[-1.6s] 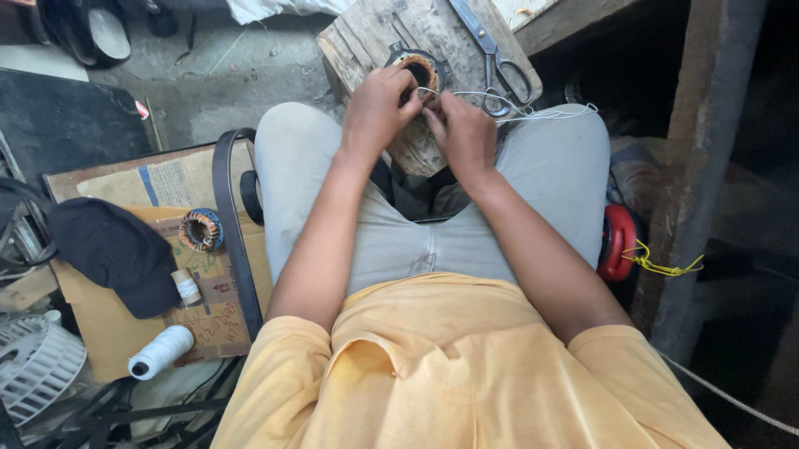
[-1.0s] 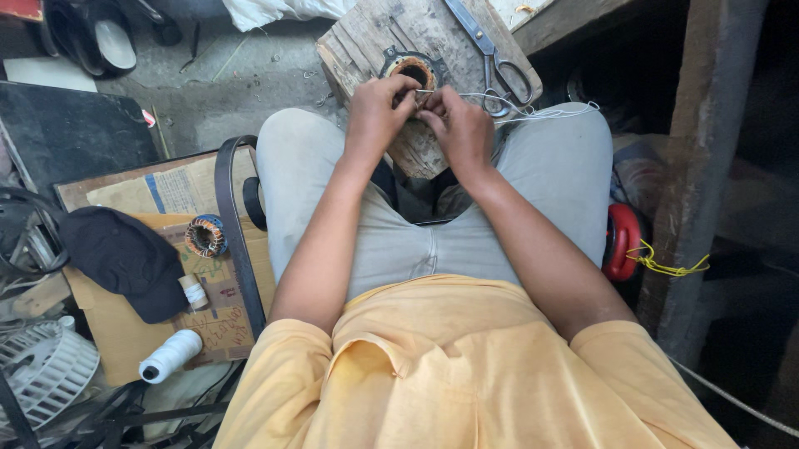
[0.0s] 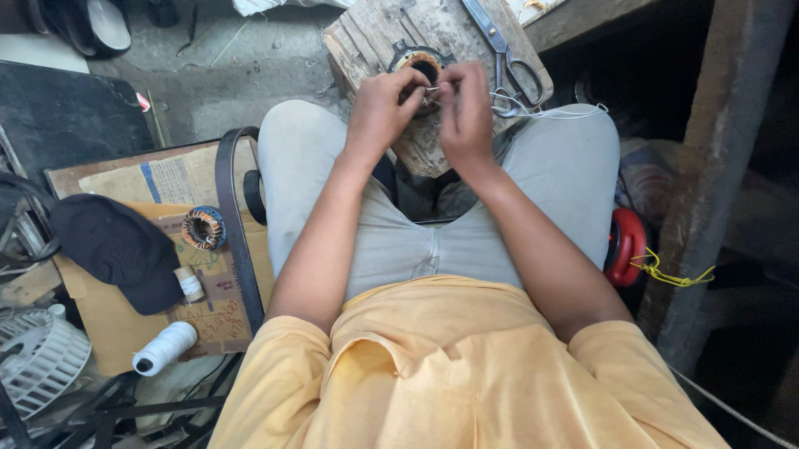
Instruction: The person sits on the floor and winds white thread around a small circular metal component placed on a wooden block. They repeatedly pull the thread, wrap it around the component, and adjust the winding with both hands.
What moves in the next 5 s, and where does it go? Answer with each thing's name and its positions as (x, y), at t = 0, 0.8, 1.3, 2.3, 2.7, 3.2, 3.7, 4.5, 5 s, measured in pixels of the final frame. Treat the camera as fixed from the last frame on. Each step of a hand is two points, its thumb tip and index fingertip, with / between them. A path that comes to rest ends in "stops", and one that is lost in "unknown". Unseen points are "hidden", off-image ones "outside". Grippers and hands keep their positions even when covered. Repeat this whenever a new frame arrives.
length of white thread: (514, 106) (473, 97) (436, 162) (454, 116) (433, 176) (419, 200) (483, 161) (472, 231) (473, 237)
right hand: (442, 80)/(444, 79) (436, 121)/(453, 120) (451, 263)/(447, 260) (495, 120)/(501, 143) (465, 194)/(480, 183) (423, 113)/(433, 118) (627, 229)/(596, 243) (430, 121)/(455, 115) (435, 113)/(446, 115)

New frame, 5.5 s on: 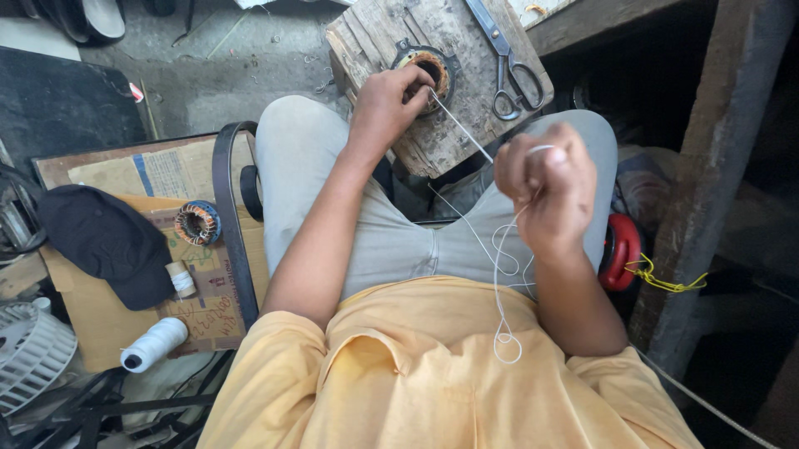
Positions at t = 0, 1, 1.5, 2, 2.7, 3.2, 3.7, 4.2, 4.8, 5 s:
length of white thread: (499, 243) (471, 238) (471, 241) (467, 239) (474, 231) (470, 226) (466, 234) (487, 202) (499, 190) (510, 152)
left hand: (429, 90)/(428, 80) (431, 97)/(432, 85) (427, 113)/(430, 93) (420, 109)/(425, 97) (412, 104)/(422, 95) (429, 109)/(425, 95) (430, 96)/(426, 91) (426, 86)/(420, 83) stops
right hand: (557, 144)/(537, 174) (482, 107)/(464, 124) (446, 113)/(446, 123) (438, 116)/(441, 133) (443, 83)/(433, 95) (441, 73)/(431, 90) (452, 80)/(441, 93) (546, 30)/(555, 35) (533, 120)/(562, 110) (427, 179)/(432, 175)

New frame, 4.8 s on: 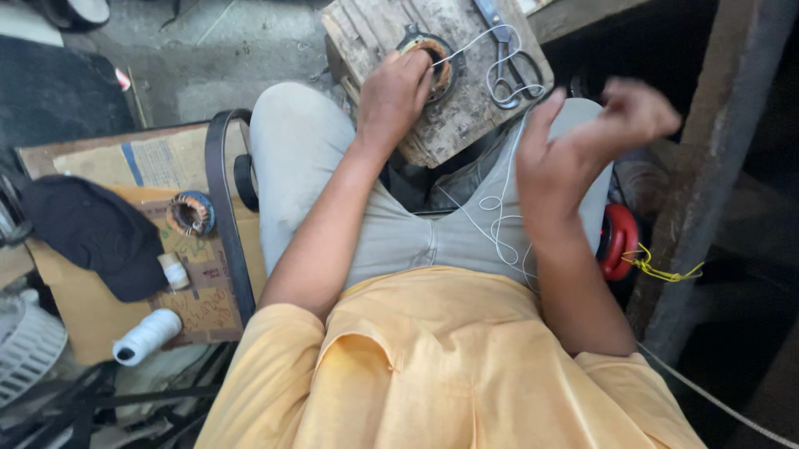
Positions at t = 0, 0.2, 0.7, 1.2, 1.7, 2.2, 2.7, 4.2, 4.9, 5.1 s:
length of white thread: (507, 175) (518, 135) (515, 151) (520, 128) (514, 152) (538, 123) (548, 137) (543, 128) (541, 104) (542, 127)
left hand: (430, 69)/(422, 67) (431, 72)/(425, 69) (430, 73)/(424, 71) (432, 68)/(424, 67) (431, 65)/(424, 62) (430, 64)/(425, 60) (415, 51)/(409, 51) (409, 52)/(404, 53) (417, 57)/(411, 54) (419, 59)/(412, 57)
right hand: (547, 99)/(579, 87) (432, 165)/(436, 160) (438, 196)/(445, 188) (453, 189)/(448, 190) (538, 45)/(541, 48) (449, 128)/(447, 122) (452, 138)/(453, 128) (456, 133)/(463, 125) (470, 93)/(473, 91) (452, 102)/(455, 96)

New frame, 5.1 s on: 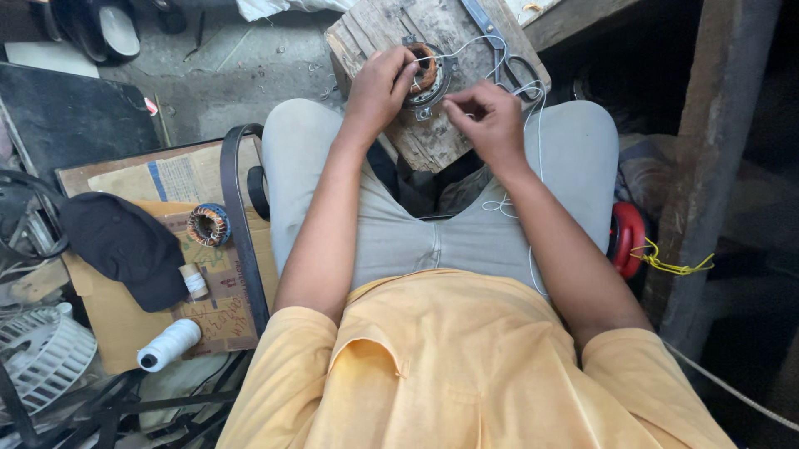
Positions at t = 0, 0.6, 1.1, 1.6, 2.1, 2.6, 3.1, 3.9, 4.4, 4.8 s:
length of white thread: (537, 125) (537, 125) (536, 123) (536, 123) (532, 119) (529, 114) (531, 112) (526, 100) (522, 103) (515, 111)
left hand: (415, 66)/(409, 65) (415, 66)/(408, 64) (414, 66)/(407, 64) (416, 69)/(409, 67) (419, 82)/(419, 76) (419, 83)/(417, 81) (418, 79)/(420, 71) (420, 78)/(419, 77) (417, 79)/(418, 74) (415, 79)/(413, 73)
right hand: (448, 105)/(450, 100) (445, 109)/(448, 106) (445, 119)/(447, 109) (446, 113)/(449, 104) (427, 118)/(443, 109) (425, 94)/(425, 81) (424, 84)/(427, 81) (447, 77)/(444, 75) (424, 91)/(428, 82) (433, 49)/(434, 54)

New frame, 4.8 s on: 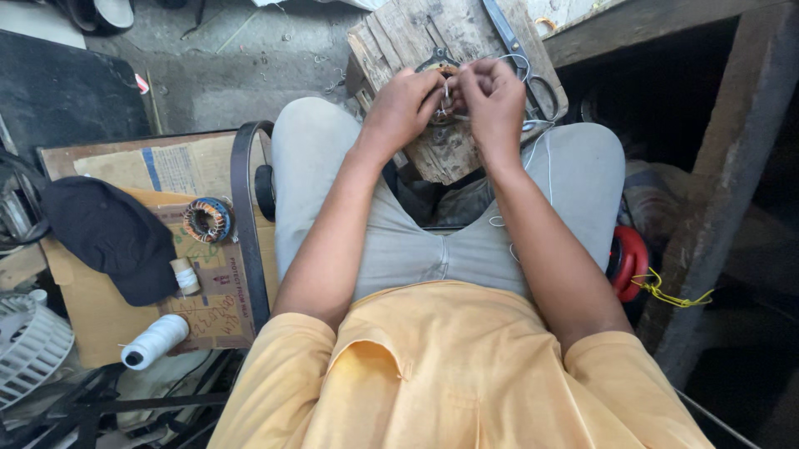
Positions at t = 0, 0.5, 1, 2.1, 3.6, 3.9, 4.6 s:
length of white thread: (537, 135) (472, 181) (465, 124) (494, 95) (451, 208) (430, 221) (430, 217)
left hand: (441, 93)/(439, 87) (445, 95)/(443, 88) (443, 96)/(441, 92) (445, 95)/(440, 91) (446, 96)/(443, 92) (446, 97)/(446, 89) (454, 101)/(454, 92)
right hand: (463, 66)/(462, 70) (582, 351)/(565, 359) (458, 190)/(449, 184) (436, 129)/(458, 132) (488, 325)/(487, 322) (486, 170)/(510, 164) (472, 98)/(473, 83)

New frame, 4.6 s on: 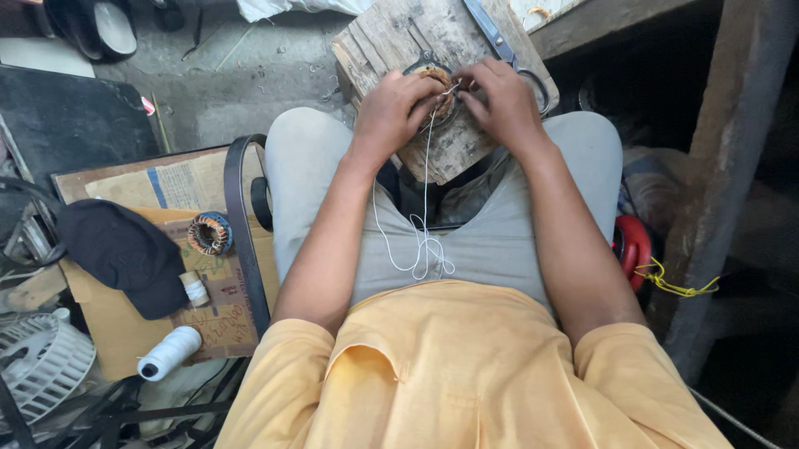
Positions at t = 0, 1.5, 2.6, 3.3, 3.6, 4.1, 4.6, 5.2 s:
length of white thread: (424, 218) (428, 223) (440, 215) (468, 226) (456, 231) (443, 214) stops
left hand: (440, 99)/(440, 90) (434, 101)/(433, 96) (436, 98)/(432, 93) (437, 99)/(433, 94) (436, 100)/(435, 94) (435, 124)/(436, 101) stops
right hand: (460, 95)/(460, 79) (443, 152)/(442, 154) (458, 148)/(468, 148) (512, 180)/(538, 168) (471, 198)/(469, 195) (511, 96)/(489, 118) (522, 120)/(518, 136) (451, 129)/(463, 121)

